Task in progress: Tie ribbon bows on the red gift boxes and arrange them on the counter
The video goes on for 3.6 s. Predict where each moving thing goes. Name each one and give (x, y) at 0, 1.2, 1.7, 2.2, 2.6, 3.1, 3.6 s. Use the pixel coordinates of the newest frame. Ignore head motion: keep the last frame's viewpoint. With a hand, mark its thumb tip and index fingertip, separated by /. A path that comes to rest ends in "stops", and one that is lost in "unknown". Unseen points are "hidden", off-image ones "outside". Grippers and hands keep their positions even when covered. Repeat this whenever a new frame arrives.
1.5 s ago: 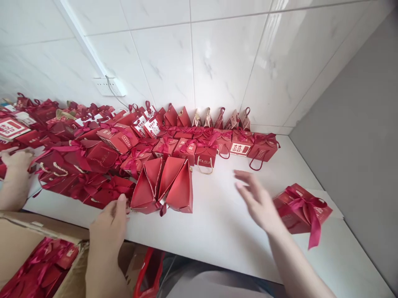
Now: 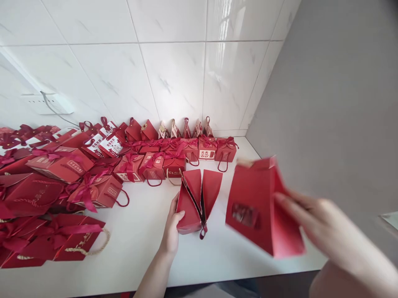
red triangular gift box with gold tab: (262, 207) (217, 127) stops
red floral triangular gift box: (188, 207) (159, 214) (253, 105) (229, 131) stops
dark red triangular gift box with ribbon loop: (211, 189) (211, 189) (211, 189) (211, 189) (211, 189) (218, 176) (217, 163)
red triangular gift box with white tag: (194, 184) (194, 184) (194, 184) (194, 184) (194, 184) (199, 177) (231, 181)
left hand: (182, 209)/(182, 192) (143, 222)/(152, 220) (170, 190)/(179, 191) (184, 196)/(188, 199) (188, 197)/(184, 179) (191, 204)/(195, 195) (179, 213)/(185, 204)
right hand: (273, 196)/(276, 208) (213, 133)/(209, 139) (268, 101)/(262, 107) (229, 129)/(231, 129) (226, 180)/(199, 172) (206, 199)/(204, 205) (228, 166)/(225, 167)

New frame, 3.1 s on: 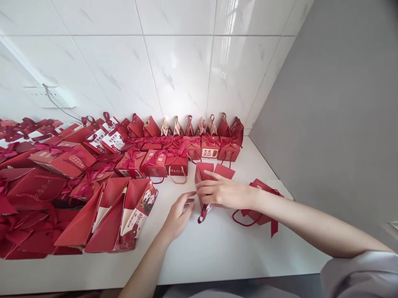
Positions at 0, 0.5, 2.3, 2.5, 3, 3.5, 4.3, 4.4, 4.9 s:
dark red triangular gift box with ribbon loop: (223, 175) (221, 162) (250, 129) stops
red triangular gift box with white tag: (204, 177) (237, 182) (258, 168) (272, 162) (259, 146) (266, 145) stops
red triangular gift box with cream label: hidden hidden hidden (184, 183) (186, 183) (196, 184) (251, 148) (248, 146) (251, 145)
red floral triangular gift box with gold tab: hidden hidden hidden (180, 211) (183, 210) (191, 208) (196, 207) (198, 206) (219, 191)
red triangular gift box with cartoon couple: (80, 223) (80, 223) hidden (155, 224) (159, 224) (171, 225) (176, 225) (179, 224) (186, 226)
red and white triangular gift box with cartoon couple: hidden hidden hidden (164, 185) (165, 186) (173, 185) (176, 184) (177, 183) (185, 183)
left hand: (194, 203)/(197, 193) (182, 212)/(188, 203) unknown
right hand: (209, 199)/(206, 204) (232, 166)/(229, 166) (254, 163)/(252, 163) (270, 148)/(273, 149) (259, 150)/(265, 149) (210, 189)/(211, 196) (253, 151)/(252, 154) (242, 156)/(243, 157) (223, 177)/(229, 190)

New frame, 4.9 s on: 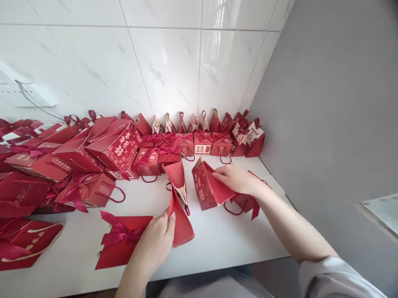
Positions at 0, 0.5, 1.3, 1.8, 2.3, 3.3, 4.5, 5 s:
red floral triangular gift box with gold tab: (210, 185) (241, 132) (226, 160) stops
red triangular gift box with cartoon couple: (180, 222) (179, 221) (133, 195) (182, 176) (207, 189) (196, 176) (191, 176) (189, 174)
red and white triangular gift box with cartoon couple: (177, 179) (177, 179) (177, 179) (219, 198) (251, 224) (204, 161) stops
red gift box with bow and gold rope handle: (123, 241) (123, 241) (123, 241) (123, 241) (123, 241) (136, 239) (177, 224) (176, 216)
left hand: (168, 216)/(176, 225) (168, 216)/(169, 233) (119, 210)/(125, 225) (176, 195)/(179, 186) (194, 202)/(192, 212) (147, 216)/(116, 202) (180, 234)/(174, 195) (177, 226)/(170, 193)
right hand: (214, 171)/(221, 184) (252, 142)/(249, 148) (205, 172)/(212, 171) (228, 159)/(220, 162) (267, 222)/(261, 190) (200, 150)/(197, 145) (189, 184)/(189, 187) (196, 178)/(191, 181)

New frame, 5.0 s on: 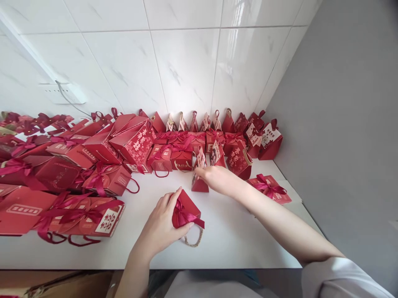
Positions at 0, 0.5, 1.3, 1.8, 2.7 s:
red triangular gift box with cartoon couple: (200, 171) (201, 162) stops
red gift box with bow and gold rope handle: (186, 210) (168, 154) (172, 147) stops
red gift box with bow and white label: (93, 217) (93, 217) (97, 209) (106, 211) (142, 183)
left hand: (187, 220)/(182, 187) (176, 158)/(154, 137) (99, 196)/(68, 201) (123, 218)/(94, 214) (191, 233)/(193, 220)
right hand: (207, 175)/(202, 178) (211, 186)/(200, 173) (216, 223)/(209, 223) (215, 225)/(211, 223) (239, 221)/(234, 212)

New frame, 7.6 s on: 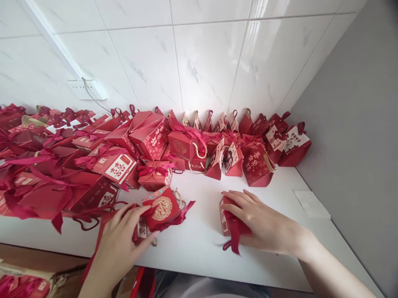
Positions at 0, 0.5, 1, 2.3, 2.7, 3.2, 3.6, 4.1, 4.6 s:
red gift box with ribbon bow and red cord handle: (235, 217) (244, 217) (244, 217) (244, 217) (244, 217) (244, 217) (244, 217) (196, 198) (189, 189)
red gift box with bow and gold rope handle: (185, 143) (185, 143) (185, 143) (194, 141) (191, 141) (199, 124) (203, 132) stops
red gift box with round gold emblem: (162, 208) (202, 205) (261, 136) hidden (260, 134) stops
red gift box with bow and double-happiness label: (134, 228) (164, 227) (175, 186) (233, 129) stops
left hand: (152, 230)/(148, 209) (163, 250)/(164, 203) (169, 205)/(158, 166) (207, 123)/(193, 113) (197, 147)/(176, 128) (138, 150)/(116, 138) (175, 201)/(177, 180) (191, 209)/(185, 187) (178, 185)/(175, 181)
right hand: (234, 236)/(218, 209) (219, 225)/(189, 195) (269, 126)/(256, 119) (240, 132)/(238, 123) (198, 155)/(194, 125) (202, 131)/(199, 108) (225, 163)/(215, 143) (228, 212)/(226, 190) (213, 200)/(210, 196)

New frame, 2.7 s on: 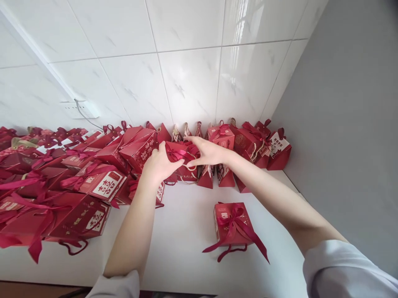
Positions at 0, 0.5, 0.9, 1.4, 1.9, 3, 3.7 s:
red gift box with ribbon bow and red cord handle: (233, 224) (233, 224) (233, 224) (186, 211) (179, 202) (194, 207) (197, 210)
red gift box with bow and gold rope handle: (180, 154) (187, 137) (191, 145) stops
left hand: (185, 159)/(165, 142) (126, 168)/(106, 157) (164, 215)/(166, 194) (182, 222)/(177, 199) (169, 198)/(166, 195) (185, 195)/(187, 195) (196, 207)/(197, 208)
right hand: (186, 168)/(182, 139) (190, 143)/(186, 122) (210, 174)/(200, 156) (218, 223)/(215, 200) (202, 211)/(200, 207) (207, 196)/(208, 197) (204, 200)/(210, 208)

